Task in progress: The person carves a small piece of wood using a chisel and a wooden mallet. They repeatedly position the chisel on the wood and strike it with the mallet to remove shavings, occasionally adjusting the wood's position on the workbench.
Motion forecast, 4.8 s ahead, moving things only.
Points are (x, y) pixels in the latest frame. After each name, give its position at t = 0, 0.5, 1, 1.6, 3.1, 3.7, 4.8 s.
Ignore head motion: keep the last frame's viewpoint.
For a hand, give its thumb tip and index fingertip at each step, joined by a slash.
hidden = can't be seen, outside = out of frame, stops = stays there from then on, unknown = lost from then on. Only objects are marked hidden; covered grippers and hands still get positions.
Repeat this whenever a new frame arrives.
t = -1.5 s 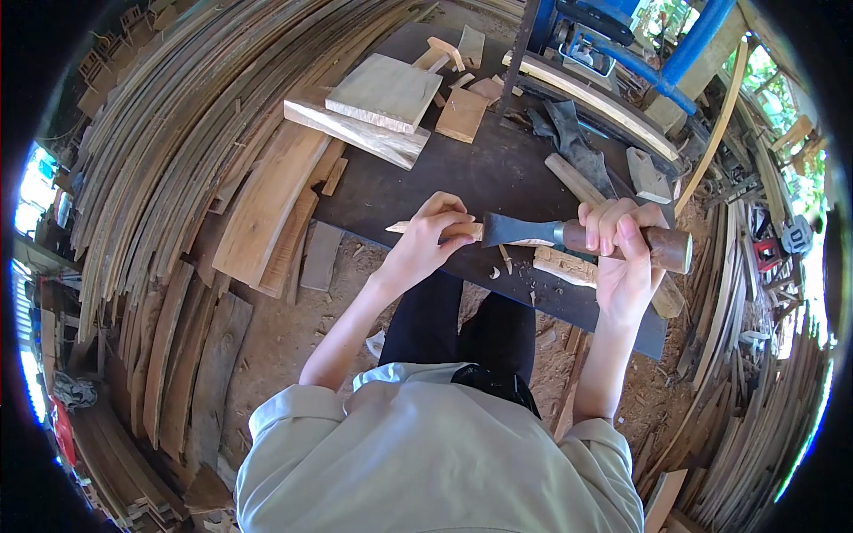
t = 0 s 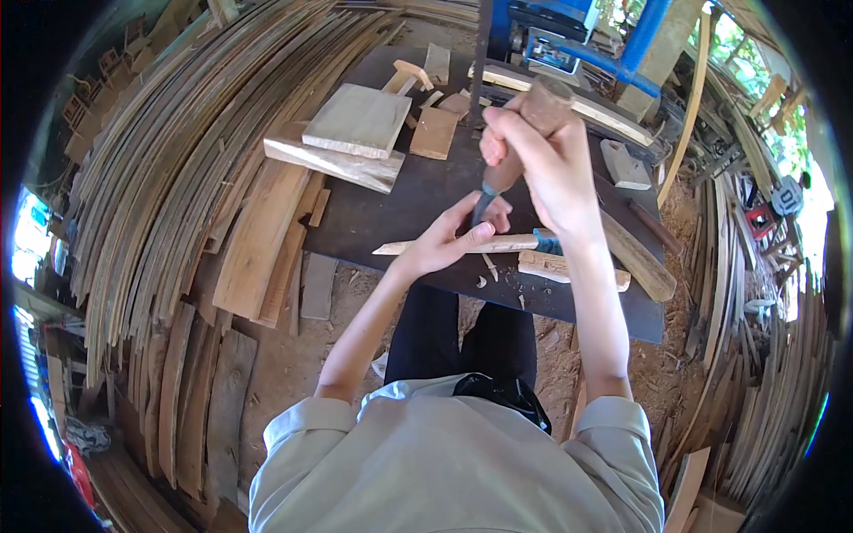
wide chisel with wooden handle: (510, 160) (471, 150) (470, 154) (488, 156) (479, 158) (412, 139) (436, 136)
long wooden club mallet: (620, 241) (620, 241) (593, 222) (661, 98) (677, 93) (590, 189) (605, 225)
left hand: (490, 226)/(498, 213) (483, 231)/(471, 227) (485, 233)/(467, 230) (491, 232)/(475, 230) (487, 232)/(472, 229) (462, 193)/(457, 205) (479, 221)/(474, 206)
right hand: (493, 119)/(499, 131) (518, 162)/(519, 122) (620, 264)/(626, 232) (669, 182)/(697, 155) (695, 154)/(723, 106) (610, 232)/(628, 209) (391, 131)/(417, 145)

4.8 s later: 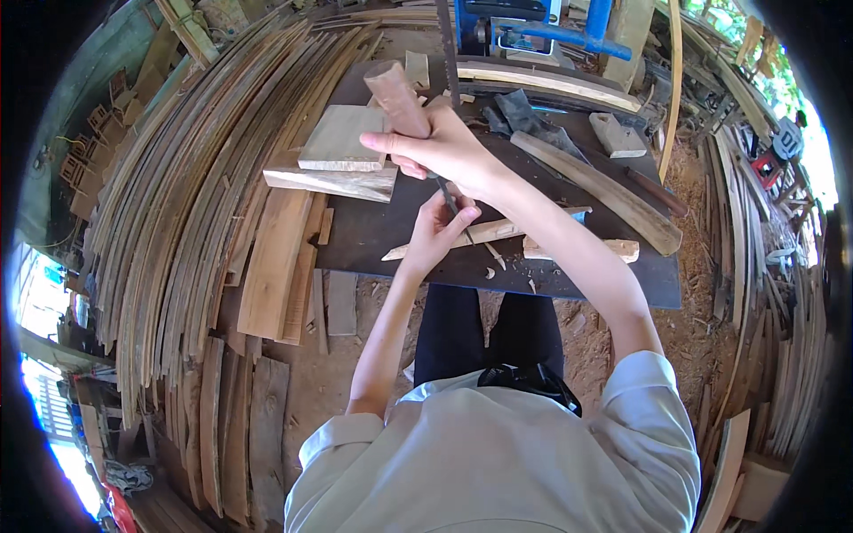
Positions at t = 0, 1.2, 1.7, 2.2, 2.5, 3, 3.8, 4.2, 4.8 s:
wide chisel with wooden handle: (420, 140) (524, 171) (522, 170) (524, 174) (531, 175) (530, 178) (505, 135) (523, 154) (506, 146)
long wooden club mallet: (600, 189) (600, 189) (600, 189) (600, 189) (600, 189) (600, 189) (600, 189) (600, 189) (600, 151)
left hand: (478, 214)/(471, 201) (456, 255)/(450, 238) stops
right hand: (373, 145)/(401, 153) (504, 135)/(529, 158) (506, 138)/(532, 158) (509, 144)/(536, 163) (522, 140)/(548, 163) (523, 140)/(547, 163) (459, 130)/(477, 142) (555, 166)/(556, 133) (625, 195)/(646, 176)

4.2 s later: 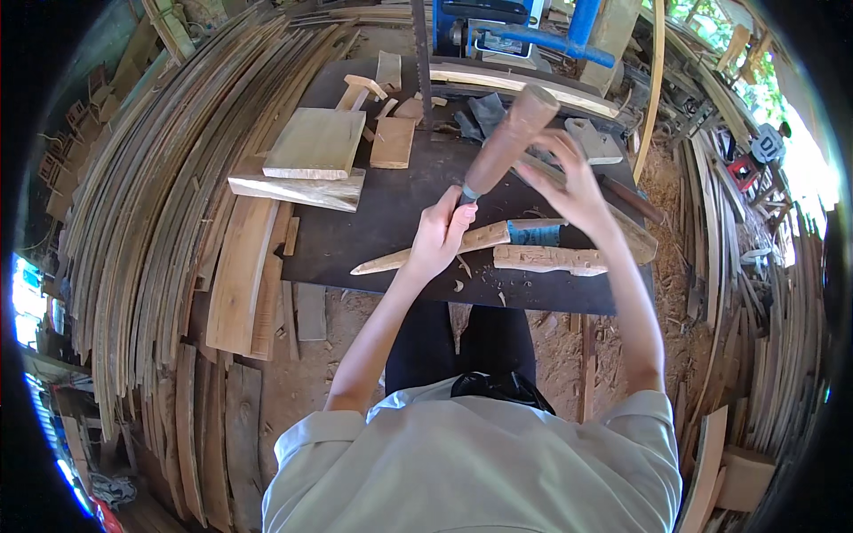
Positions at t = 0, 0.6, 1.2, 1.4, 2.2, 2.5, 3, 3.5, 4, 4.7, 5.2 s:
wide chisel with wooden handle: (493, 163) (476, 155) (472, 159) (455, 157) (399, 160) (310, 172) (349, 186) (584, 218) (597, 239) (540, 220) (528, 206)
long wooden club mallet: (600, 213) (573, 159) (740, 132) (657, 135) (605, 140) (585, 136) (551, 171) (483, 166) stops
left hand: (468, 204)/(467, 209) (461, 201)/(460, 211) (457, 200)/(460, 210) (447, 199)/(450, 211) (412, 198)/(421, 210) (324, 203)/(362, 203) (359, 219)/(389, 233) (563, 264)/(545, 236) (430, 261)/(422, 243) (442, 272)/(436, 252) (443, 272)/(436, 252)
right hand: (526, 176)/(529, 141) (598, 204)/(621, 183) (702, 141)/(731, 90) (662, 157)/(685, 91) (611, 161)/(635, 106) (604, 189)/(624, 152) (582, 213)/(596, 194) (596, 172)/(594, 201) (655, 200)/(651, 239) (561, 173)/(575, 205) (540, 153)/(560, 187)

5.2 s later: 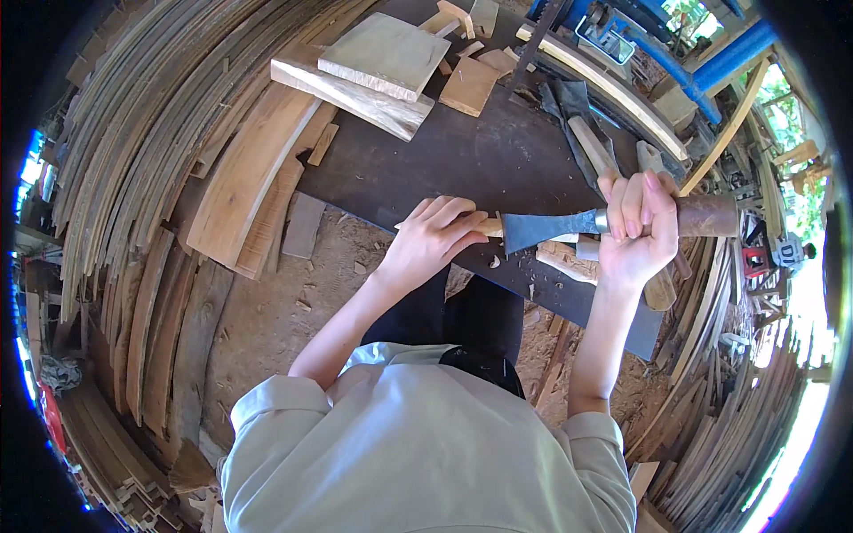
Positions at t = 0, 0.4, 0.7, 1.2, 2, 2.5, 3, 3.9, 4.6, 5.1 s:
wide chisel with wooden handle: (618, 221) (618, 212) (624, 202) (611, 150) (607, 128) (596, 123) (556, 100) (576, 119) (580, 124) (599, 132)
long wooden club mallet: (602, 163) (602, 163) (602, 163) (602, 163) (602, 163) (602, 163) (634, 214) (795, 168) (799, 119) hidden
pointed wooden stick: (482, 227) (482, 226) (483, 214) (495, 204) (498, 181) (510, 185) stops
left hand: (481, 241)/(482, 218) (477, 242)/(482, 219) (480, 229)/(482, 209) (488, 214)/(486, 200) (491, 190)/(487, 179) (556, 163)/(554, 129) (549, 124)/(542, 143) (560, 162)/(557, 161) (572, 165)/(578, 162) (584, 169)/(595, 150)
right hand: (655, 178)/(654, 218) (643, 162)/(648, 210) (638, 147)/(647, 196) (602, 100)/(610, 134) (599, 84)/(608, 110) (579, 76)/(581, 99) (632, 218)/(649, 200) (737, 238)/(759, 226) (786, 229)/(810, 209) unknown

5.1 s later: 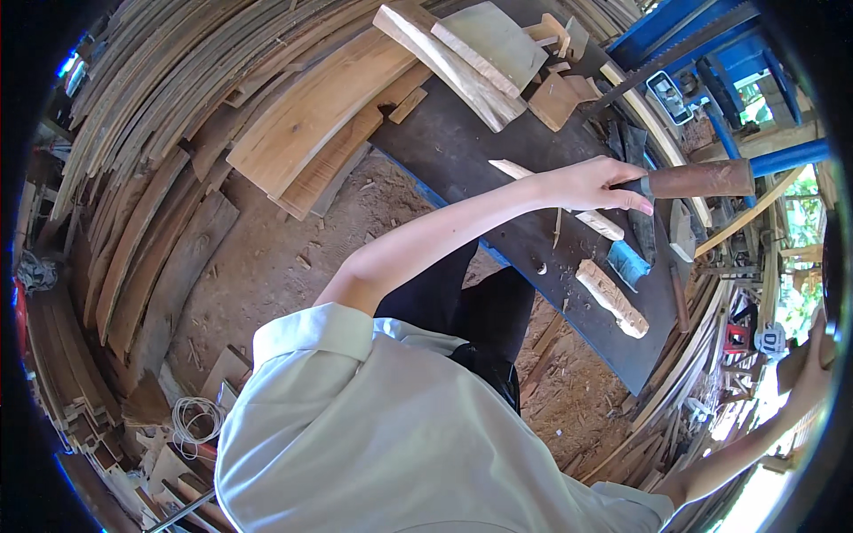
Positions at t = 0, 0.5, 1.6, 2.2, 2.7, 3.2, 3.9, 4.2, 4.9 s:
long wooden club mallet: hidden hidden (786, 220) (808, 355) (806, 317) (766, 223) (800, 355) (824, 316) (747, 217)
left hand: (645, 210)/(653, 197) (646, 215)/(652, 200) (644, 211)/(650, 198) (648, 213)/(651, 204) (646, 212)/(650, 203) (649, 214)/(650, 206) (648, 214)/(647, 206) (644, 209)/(638, 206) (634, 199)/(623, 199)

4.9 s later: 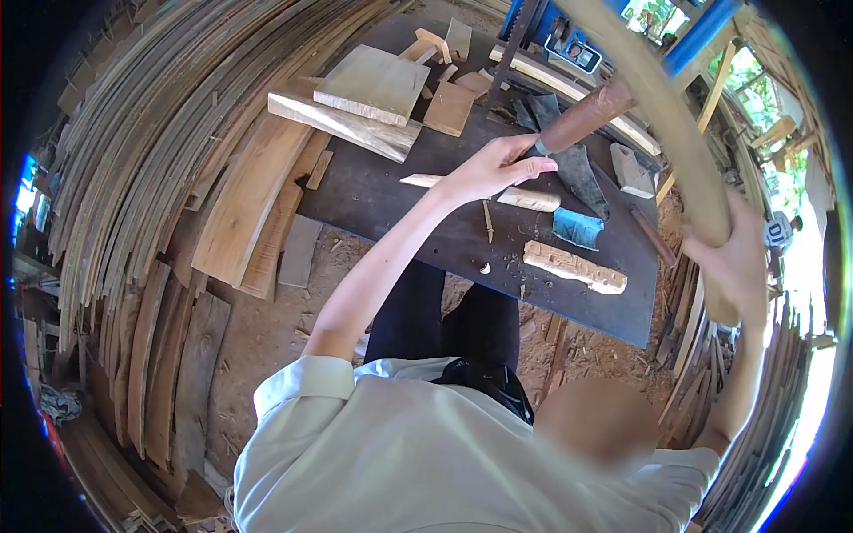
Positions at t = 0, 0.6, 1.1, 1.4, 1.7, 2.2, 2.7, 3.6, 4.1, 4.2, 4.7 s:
wide chisel with wooden handle: (562, 133) (509, 100) (413, 119) (377, 143) (369, 169) (483, 195) (657, 345) (650, 341) (658, 305) (654, 299) (648, 292)
long wooden club mallet: (670, 127) (639, 186) (610, 221) (636, 234) stops
pointed wooden stick: (493, 193) (493, 193) (493, 193) (493, 193) (493, 193) (493, 193) (469, 190) (522, 263) stops
short wooden offcut: hidden (494, 247) (494, 247) (494, 247) (498, 227) (569, 182) stops
left hand: (550, 167)/(542, 171) (513, 128)/(520, 142) (405, 114)/(449, 115) (369, 140)/(413, 132) (350, 163)/(402, 158) (481, 199)/(500, 226) (481, 206)/(480, 178) (506, 280)/(517, 256) stops
right hand: (710, 220)/(725, 196) (644, 261)/(665, 254) (624, 247)/(633, 244) (561, 272)/(569, 247) (475, 266)/(481, 247) (552, 222)/(565, 181) (689, 339)/(674, 359) (686, 377)/(652, 359) (681, 311)/(660, 318) (676, 302)/(656, 311) (680, 294)/(663, 306)

